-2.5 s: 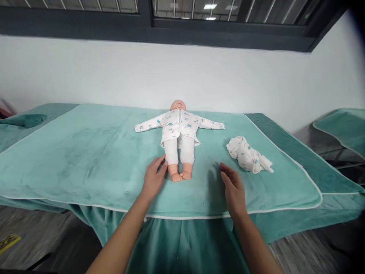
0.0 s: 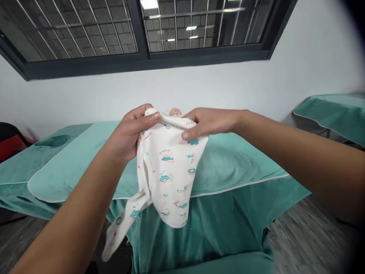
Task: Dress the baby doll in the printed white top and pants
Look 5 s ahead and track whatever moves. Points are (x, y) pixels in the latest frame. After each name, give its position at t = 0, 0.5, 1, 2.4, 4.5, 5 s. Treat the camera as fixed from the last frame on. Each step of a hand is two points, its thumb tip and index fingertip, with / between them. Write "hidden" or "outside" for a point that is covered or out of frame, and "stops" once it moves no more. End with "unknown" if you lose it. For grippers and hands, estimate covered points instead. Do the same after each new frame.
baby doll: (175, 113) (175, 113) (175, 113) (175, 113) (188, 118) (184, 122)
printed white baby pants: (168, 164) (182, 148) (182, 163) (189, 177) (189, 145) (183, 143)
left hand: (160, 114)/(149, 123) (171, 140)/(172, 139) (183, 149)/(188, 143) (186, 160)/(188, 161) (194, 126)/(197, 122) (186, 123)/(185, 120)
right hand: (183, 139)/(179, 138) (184, 114)/(180, 124) (182, 116)/(173, 127) (196, 162)/(195, 162) unknown

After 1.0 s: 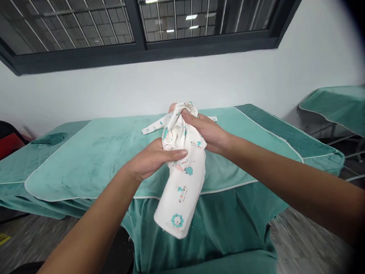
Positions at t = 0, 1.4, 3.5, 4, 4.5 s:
baby doll: (172, 108) (172, 108) (189, 114) (184, 118) (179, 117)
printed white baby pants: (182, 164) (189, 174) (191, 140) (184, 138) (179, 136)
left hand: (185, 148)/(189, 141) (187, 158)/(189, 160) (195, 122)/(198, 118) (186, 119)/(186, 116) (178, 119)/(177, 117)
right hand: (183, 111)/(172, 124) (197, 160)/(196, 160) unknown

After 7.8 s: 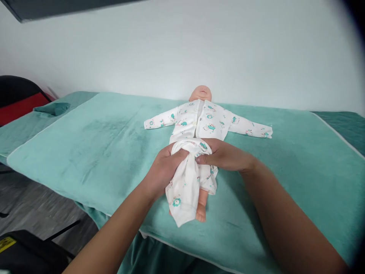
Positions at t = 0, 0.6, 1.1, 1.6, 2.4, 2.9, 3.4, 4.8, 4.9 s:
printed white baby pants: (189, 174) (198, 201) (197, 226) (194, 223) (194, 215) (178, 196) (177, 172) (185, 172) (185, 172)
left hand: (192, 146)/(190, 153) (188, 195)/(189, 189) (174, 227)/(173, 223) (171, 213)/(171, 207) (172, 223)/(170, 215) (161, 183)/(158, 182) (166, 152)/(165, 146) (149, 129)/(150, 131) (149, 133)/(149, 133)
right hand: (196, 164)/(184, 155) (198, 175)/(189, 176) (192, 190)/(190, 193) (190, 187)/(193, 191) (187, 184)/(189, 186) (178, 187)/(185, 180) (185, 165)/(184, 169) (262, 124)/(264, 131) (271, 137)/(272, 143)

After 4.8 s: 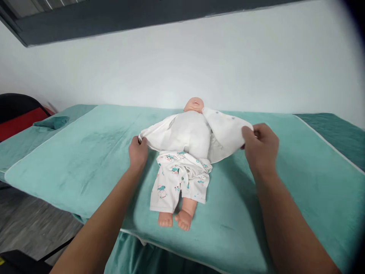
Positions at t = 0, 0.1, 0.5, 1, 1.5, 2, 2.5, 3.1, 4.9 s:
printed white baby top: (194, 135) (194, 135) (191, 136) (192, 121) stops
printed white baby pants: (180, 178) (180, 178) (180, 178) (180, 178) (180, 178) (180, 178) (180, 179) (184, 169) (186, 170)
left hand: (145, 139)/(146, 141) (145, 143)/(145, 142) (142, 147)/(143, 139) (149, 148)/(154, 147) (149, 147)/(153, 145) (153, 148)/(158, 147) (162, 148)/(164, 147) (165, 151)/(167, 149) (164, 154)/(160, 153)
right hand: (245, 130)/(247, 137) (254, 141)/(256, 147) (254, 160)/(256, 163) (268, 162)/(276, 157) (213, 124)/(213, 121) (195, 137)/(203, 144) (201, 167)/(201, 165) (204, 132)/(209, 138) (208, 156)/(201, 150)

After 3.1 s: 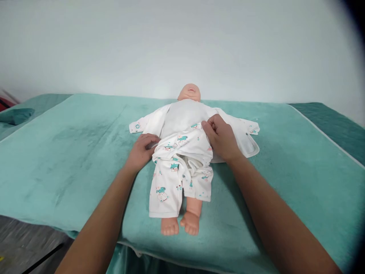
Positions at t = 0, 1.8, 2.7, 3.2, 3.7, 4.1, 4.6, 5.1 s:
baby doll: (184, 145) (186, 141) (186, 131) (189, 133) (190, 136) (189, 137) (189, 132) (187, 132)
printed white baby pants: (181, 166) (184, 167) (183, 156) (189, 157) (191, 162) (191, 161) (189, 155) (188, 159)
left hand: (159, 147)/(161, 145) (159, 151)/(153, 150) unknown
right hand: (204, 123)/(210, 130) (211, 151)/(202, 144) (201, 140)/(199, 136) (206, 134)/(208, 126) (206, 136)/(207, 130) (211, 133)/(207, 119) (207, 122)/(206, 120) (201, 124)/(198, 124)

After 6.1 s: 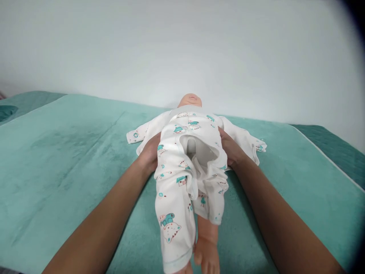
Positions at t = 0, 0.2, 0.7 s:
left hand: (175, 136)/(176, 136) (176, 136)/(175, 138) (172, 134)/(167, 136)

